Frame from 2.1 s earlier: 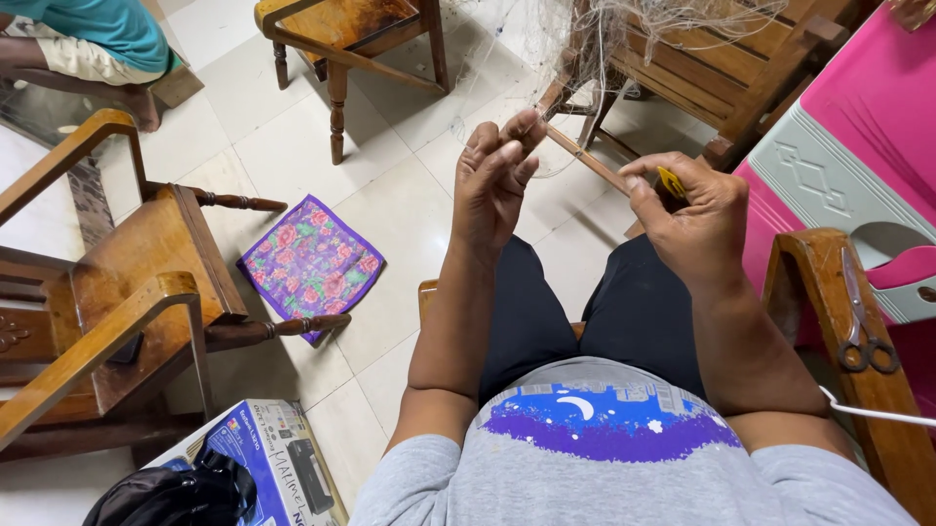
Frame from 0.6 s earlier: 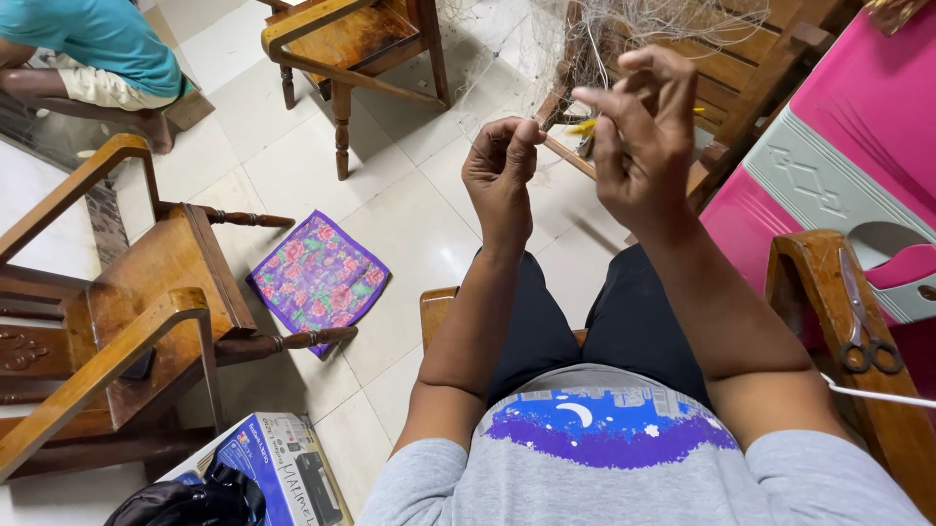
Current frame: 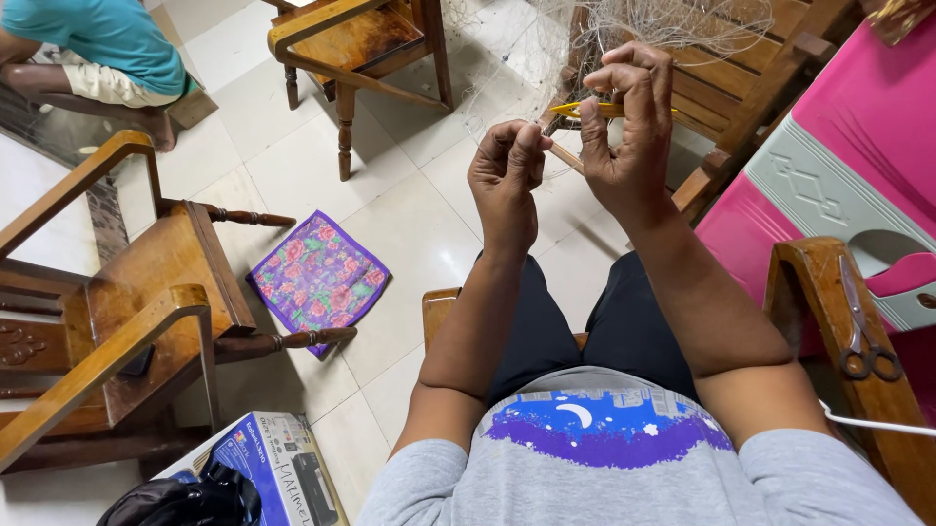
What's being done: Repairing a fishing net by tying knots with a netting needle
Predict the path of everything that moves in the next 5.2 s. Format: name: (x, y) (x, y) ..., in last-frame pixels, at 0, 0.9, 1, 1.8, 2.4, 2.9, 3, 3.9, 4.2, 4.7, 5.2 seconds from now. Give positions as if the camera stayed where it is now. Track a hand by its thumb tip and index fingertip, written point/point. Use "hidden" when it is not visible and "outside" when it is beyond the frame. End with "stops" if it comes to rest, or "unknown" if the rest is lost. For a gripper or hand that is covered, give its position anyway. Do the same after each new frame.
yellow netting needle: (607, 108) (609, 110) (610, 110) (606, 112) (575, 120) (767, 188) (698, 159) (628, 210) (654, 199) (657, 135) (597, 73)
translucent nylon fishing net: (622, 39) (621, 41) (621, 41) (625, 38) (629, 36) (624, 47) (623, 45) (602, 56) (603, 56) (605, 55) (595, 40)
left hand: (531, 130)/(534, 138) (530, 130)/(535, 136) (532, 131)/(535, 137) (535, 131)/(539, 135) (540, 133)/(544, 129) (514, 134)/(521, 139) (511, 146)/(518, 150) (500, 160)/(509, 159) (478, 167)/(485, 163) (479, 170)/(480, 166) (468, 179)/(474, 171)
right hand: (590, 98)/(591, 82) (590, 100)/(593, 87) (591, 99)/(594, 87) (588, 102)/(592, 88) (561, 129)/(559, 101) (764, 181)/(783, 179) (686, 170)/(688, 161) (612, 196)/(599, 188) (641, 186)/(627, 176) (617, 135)/(596, 119) (569, 80)/(558, 94)

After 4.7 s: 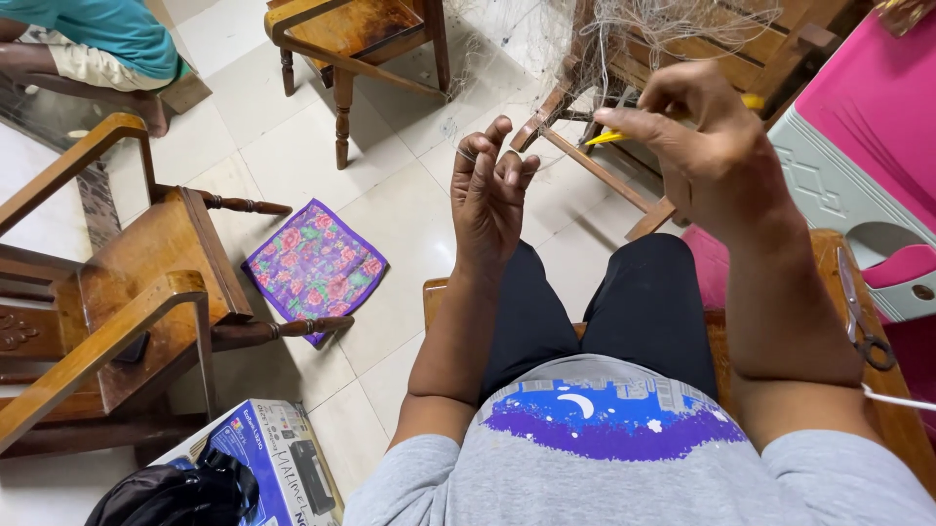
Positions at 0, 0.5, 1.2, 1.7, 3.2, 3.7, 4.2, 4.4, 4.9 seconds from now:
yellow netting needle: (670, 121) (613, 57) (554, 115) (636, 198) (578, 128) (563, 100) (528, 115) (500, 131) (531, 174)
left hand: (486, 157)/(487, 153) (476, 165)/(481, 157) (492, 169)/(481, 163) (488, 168)/(470, 169) (512, 140)/(473, 156) (511, 139)/(476, 148) (518, 138)/(493, 150) (518, 138)/(503, 148) (508, 131)/(477, 144)
right hand: (629, 121)/(608, 105) (583, 64)/(572, 78) (535, 141)/(533, 144) (660, 232)/(650, 225) (576, 147)/(524, 110) (534, 96)/(541, 88) (527, 119)/(536, 82) (472, 143)/(473, 102) (531, 212)/(518, 186)

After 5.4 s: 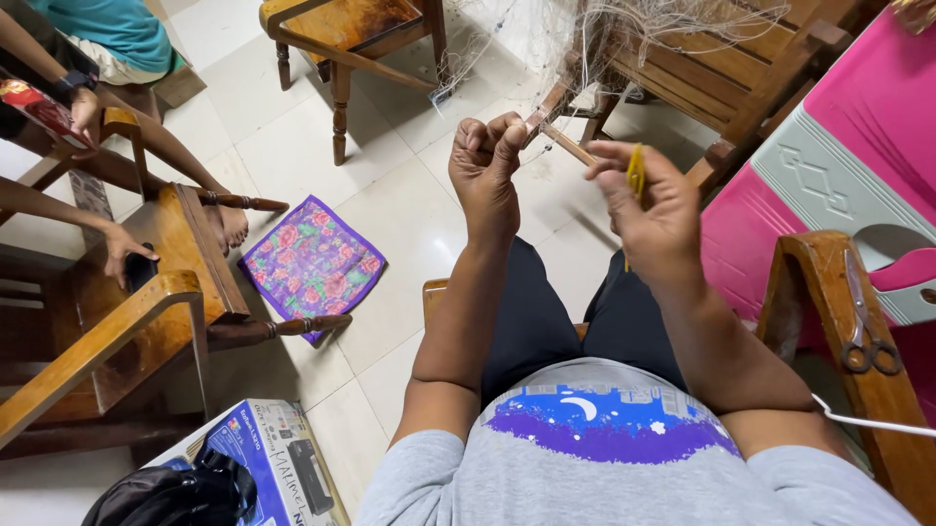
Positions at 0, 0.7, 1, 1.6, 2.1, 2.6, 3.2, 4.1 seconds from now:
yellow netting needle: (633, 190) (658, 197) (666, 187) (652, 213) (603, 147) (637, 146) (599, 307) (578, 150)
left hand: (525, 124)/(482, 140) (511, 135)/(488, 146) (532, 139)/(487, 146) (544, 151)/(497, 154) (559, 178)/(508, 155) (558, 187)/(507, 155) (548, 157)/(504, 153) (549, 164)/(524, 160)
right hand: (599, 172)/(599, 143) (606, 190)/(598, 190) (615, 180)/(605, 180) (599, 203)/(590, 202) (614, 151)/(581, 135) (634, 143)/(632, 151) (574, 308)/(561, 328) (584, 150)/(577, 144)

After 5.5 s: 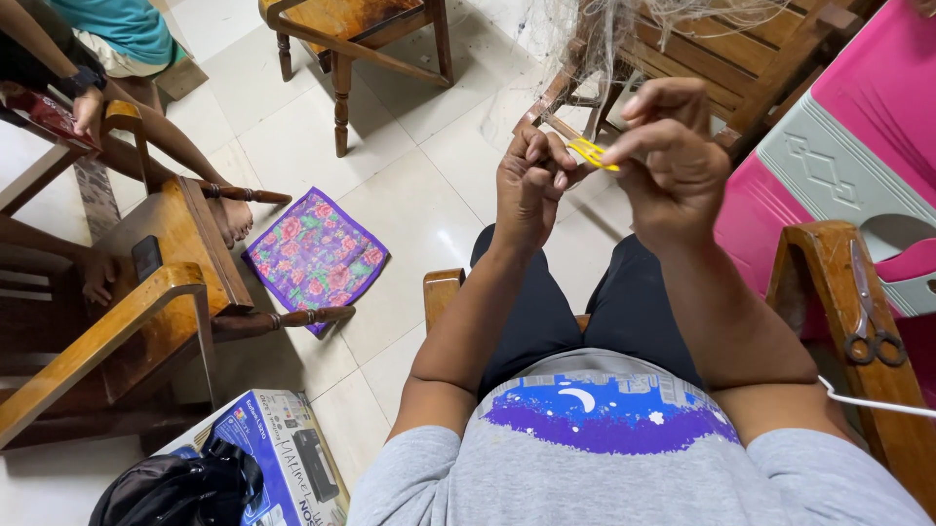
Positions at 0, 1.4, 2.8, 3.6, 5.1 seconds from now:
yellow netting needle: (600, 158) (694, 228) (545, 126) (724, 158) (590, 194)
left hand: (560, 179)/(534, 162) (548, 137)/(540, 127) (513, 132)/(513, 129) (519, 135)/(515, 134) (503, 162)/(493, 156)
right hand: (606, 157)/(611, 156) (736, 250)/(745, 247) (548, 116)/(553, 118) (740, 158)/(770, 147) (582, 193)/(576, 196)

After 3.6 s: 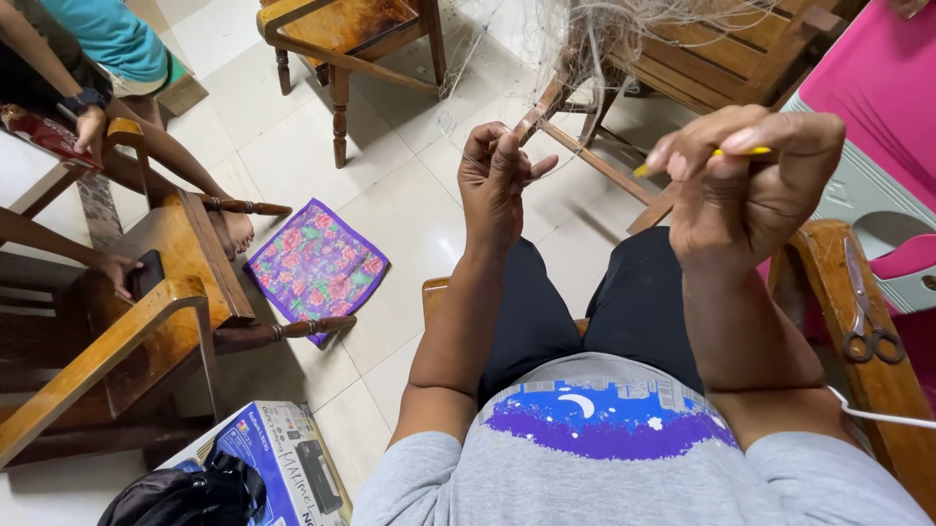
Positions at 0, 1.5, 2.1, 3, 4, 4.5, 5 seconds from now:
yellow netting needle: (705, 158) (581, 197) (582, 221) (590, 183) (564, 103) (666, 183) (621, 186)
left hand: (511, 141)/(508, 140) (496, 168)/(486, 163) (491, 178)/(475, 155) (429, 161)/(475, 143) (459, 177)/(492, 108) (446, 170)/(473, 136) (396, 180)/(464, 152)
right hand: (720, 157)/(749, 146) (574, 196)/(568, 199) (569, 214)/(561, 219) (555, 185)/(548, 188) (547, 92)/(561, 76) (678, 200)/(701, 195) (621, 164)/(617, 155)

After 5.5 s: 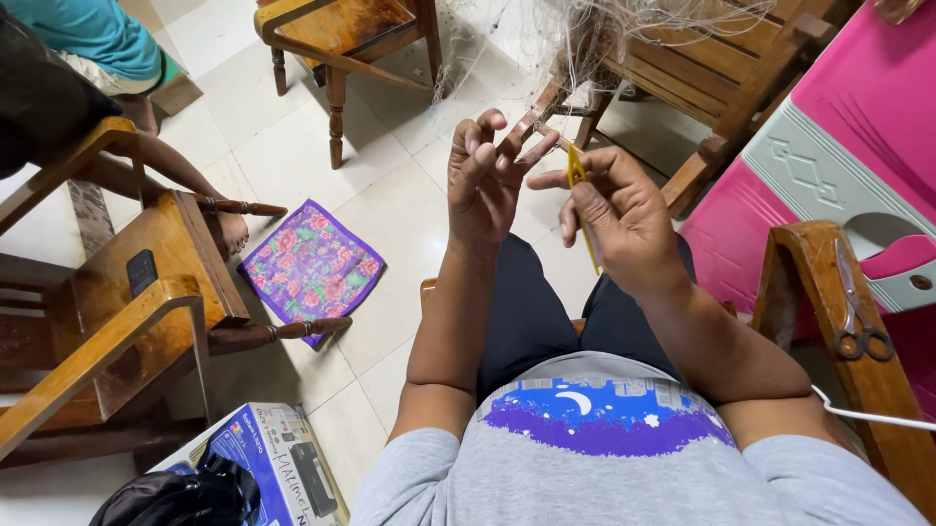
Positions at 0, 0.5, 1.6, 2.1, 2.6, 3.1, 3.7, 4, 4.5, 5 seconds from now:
yellow netting needle: (584, 205) (552, 159) (540, 146) (527, 248) (602, 182) (626, 180) (572, 112) (566, 109) (565, 116) (630, 146)
left hand: (489, 148)/(476, 153) (510, 140)/(482, 152) (526, 138)/(496, 151) (522, 136)/(494, 158) (503, 134)/(482, 145) (493, 136)/(474, 142) (504, 142)/(491, 155) (500, 139)/(485, 153) (489, 140)/(476, 161) (463, 134)/(456, 147)
right hand: (576, 180)/(569, 175) (548, 171)/(542, 158) (541, 146)/(550, 127) (493, 293)/(502, 303) (567, 175)/(562, 157) (594, 166)/(585, 160) (525, 114)/(515, 108) (510, 108)/(516, 122) (517, 114)/(511, 127) (581, 129)/(564, 131)

